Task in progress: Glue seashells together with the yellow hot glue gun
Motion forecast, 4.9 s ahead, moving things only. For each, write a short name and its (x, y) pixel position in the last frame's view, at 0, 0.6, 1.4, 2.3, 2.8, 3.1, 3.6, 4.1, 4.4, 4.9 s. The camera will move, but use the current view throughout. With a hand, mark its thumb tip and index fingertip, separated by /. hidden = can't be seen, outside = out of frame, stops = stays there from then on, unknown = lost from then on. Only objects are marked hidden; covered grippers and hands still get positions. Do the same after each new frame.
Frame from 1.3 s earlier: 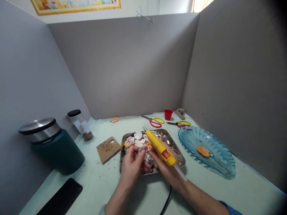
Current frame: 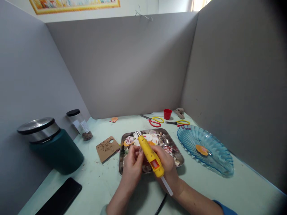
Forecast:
yellow hot glue gun: (151, 155) (157, 145) (155, 141) (153, 143) (153, 143) (154, 143) (153, 143) (154, 143) (158, 139) (158, 140)
right hand: (149, 156)/(147, 150) (152, 150)/(153, 144) (149, 153)/(148, 148) (147, 155)/(146, 153) (146, 154)/(145, 153) (147, 154)/(146, 153) (147, 156)/(146, 153) (147, 154)/(149, 156) (149, 150)/(150, 149) (149, 151)/(150, 151)

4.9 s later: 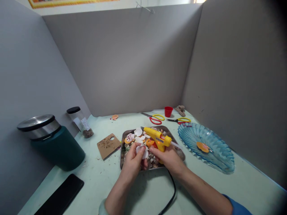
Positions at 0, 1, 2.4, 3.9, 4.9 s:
yellow hot glue gun: (158, 137) (157, 138) hidden (153, 145) (156, 140)
white seashell cluster: (142, 151) (142, 150) (135, 145) (133, 145) (139, 149)
left hand: (146, 145)/(144, 150) (146, 145)/(143, 150) (138, 142)/(136, 142) (136, 141)/(134, 143) (143, 143)/(140, 146)

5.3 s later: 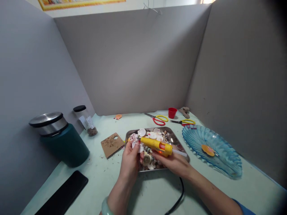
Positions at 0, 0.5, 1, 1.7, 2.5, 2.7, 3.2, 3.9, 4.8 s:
right hand: (152, 153)/(148, 145) (154, 152)/(151, 152) (154, 151)/(150, 149) (154, 153)/(154, 154) (154, 154)/(155, 156) (154, 154)/(156, 155) (154, 153)/(155, 154) (154, 153)/(155, 155) (154, 152)/(153, 153)

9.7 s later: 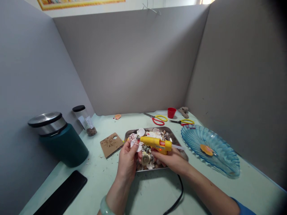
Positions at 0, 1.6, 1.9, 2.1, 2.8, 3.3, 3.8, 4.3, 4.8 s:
white seashell cluster: (136, 146) (134, 145) (133, 145) (135, 145) (137, 145) (144, 149) stops
left hand: (140, 141)/(137, 141) (139, 140)/(136, 142) (138, 140)/(135, 141) (139, 140)/(136, 141) (141, 141)/(138, 141) (148, 144)/(144, 147) (149, 145)/(145, 149) stops

